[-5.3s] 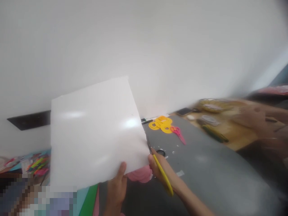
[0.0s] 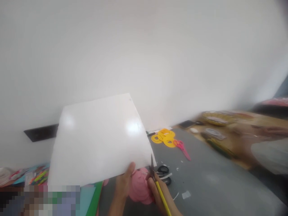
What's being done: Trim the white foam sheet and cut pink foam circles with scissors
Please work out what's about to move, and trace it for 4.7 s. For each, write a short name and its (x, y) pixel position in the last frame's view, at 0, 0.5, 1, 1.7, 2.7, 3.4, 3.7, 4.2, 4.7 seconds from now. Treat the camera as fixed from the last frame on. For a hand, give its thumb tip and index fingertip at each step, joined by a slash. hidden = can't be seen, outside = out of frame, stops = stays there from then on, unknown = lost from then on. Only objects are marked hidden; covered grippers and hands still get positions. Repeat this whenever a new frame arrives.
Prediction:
white foam sheet: hidden (100, 143) (100, 142) (99, 141) (94, 136) (98, 133) (97, 134) (94, 138) (100, 144)
scissors with yellow and red handles: (158, 185) (158, 184) (156, 184) (157, 185) (153, 183) (156, 177) (154, 174) (157, 180) (160, 186)
right hand: (149, 176)/(144, 179) (149, 175)/(145, 178) (148, 177)/(144, 180) (148, 175)/(144, 177) (144, 184)/(144, 175) (147, 170)/(149, 178) (145, 171)/(147, 173) (149, 192)/(147, 175) (150, 182)/(151, 185)

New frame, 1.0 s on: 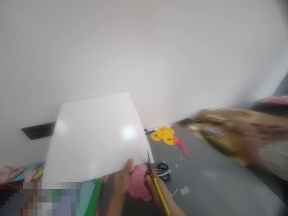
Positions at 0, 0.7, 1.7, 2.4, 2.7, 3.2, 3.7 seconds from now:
white foam sheet: (98, 140) (98, 139) (92, 134) (97, 131) (96, 132) (93, 136) (99, 142)
scissors with yellow and red handles: (155, 181) (156, 182) (152, 180) (155, 174) (152, 172) (155, 178) (159, 183)
right hand: (147, 174)/(143, 177) (147, 172)/(143, 175) (143, 181)/(143, 172) (146, 168)/(148, 175) (143, 169)/(146, 170) (148, 189)/(146, 173) (148, 179)/(150, 183)

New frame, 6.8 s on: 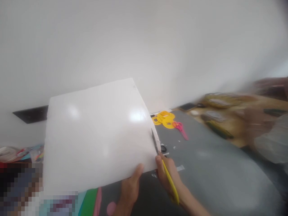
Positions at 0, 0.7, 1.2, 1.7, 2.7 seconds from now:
white foam sheet: (99, 137) (100, 143) (101, 142) (103, 149) (104, 147)
scissors with yellow and red handles: (163, 163) (162, 160) (163, 160) (162, 156) (162, 155)
left hand: (139, 164)/(139, 162) (140, 171)/(139, 168) (141, 171)/(140, 167) (142, 176)/(143, 177) (143, 179)/(144, 179)
right hand: (155, 155)/(151, 161) (154, 153)/(150, 154) (157, 152)/(152, 158) (153, 151)/(151, 151) (154, 148)/(152, 154)

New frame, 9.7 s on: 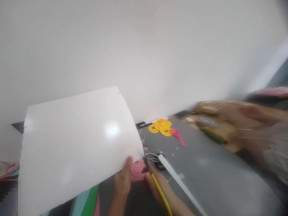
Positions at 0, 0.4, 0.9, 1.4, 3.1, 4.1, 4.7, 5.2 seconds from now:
white foam sheet: (79, 147) (83, 147) (84, 144) (91, 141) hidden hidden (70, 152) (84, 156)
scissors with yellow and red handles: (152, 175) (153, 176) (151, 174) (153, 172) (152, 171) (154, 168) (155, 171) (156, 168)
left hand: (128, 156)/(123, 151) (130, 156)/(124, 150) (131, 157)/(126, 152) (133, 160)/(128, 156) unknown
right hand: (145, 171)/(142, 174) (145, 169)/(143, 175) (144, 170)/(143, 175) (143, 168)/(141, 171) (144, 169)/(147, 154) (145, 165)/(144, 162) (148, 164)/(147, 152) (149, 159)/(146, 149)

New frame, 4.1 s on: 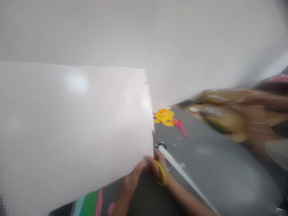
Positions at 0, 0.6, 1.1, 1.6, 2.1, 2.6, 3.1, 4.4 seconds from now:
white foam sheet: hidden (67, 145) (83, 148) (90, 145) (97, 147) (97, 146) hidden (105, 150)
scissors with yellow and red handles: (156, 159) (158, 162) (159, 160) (159, 159) (161, 159) (161, 158) (162, 158) (163, 153)
right hand: (147, 156)/(146, 153) (151, 156)/(149, 143) (152, 152)/(148, 140) (152, 153)/(152, 140) (153, 151)/(152, 137) (154, 150)/(151, 139) (155, 147)/(150, 139) (156, 142)/(150, 136)

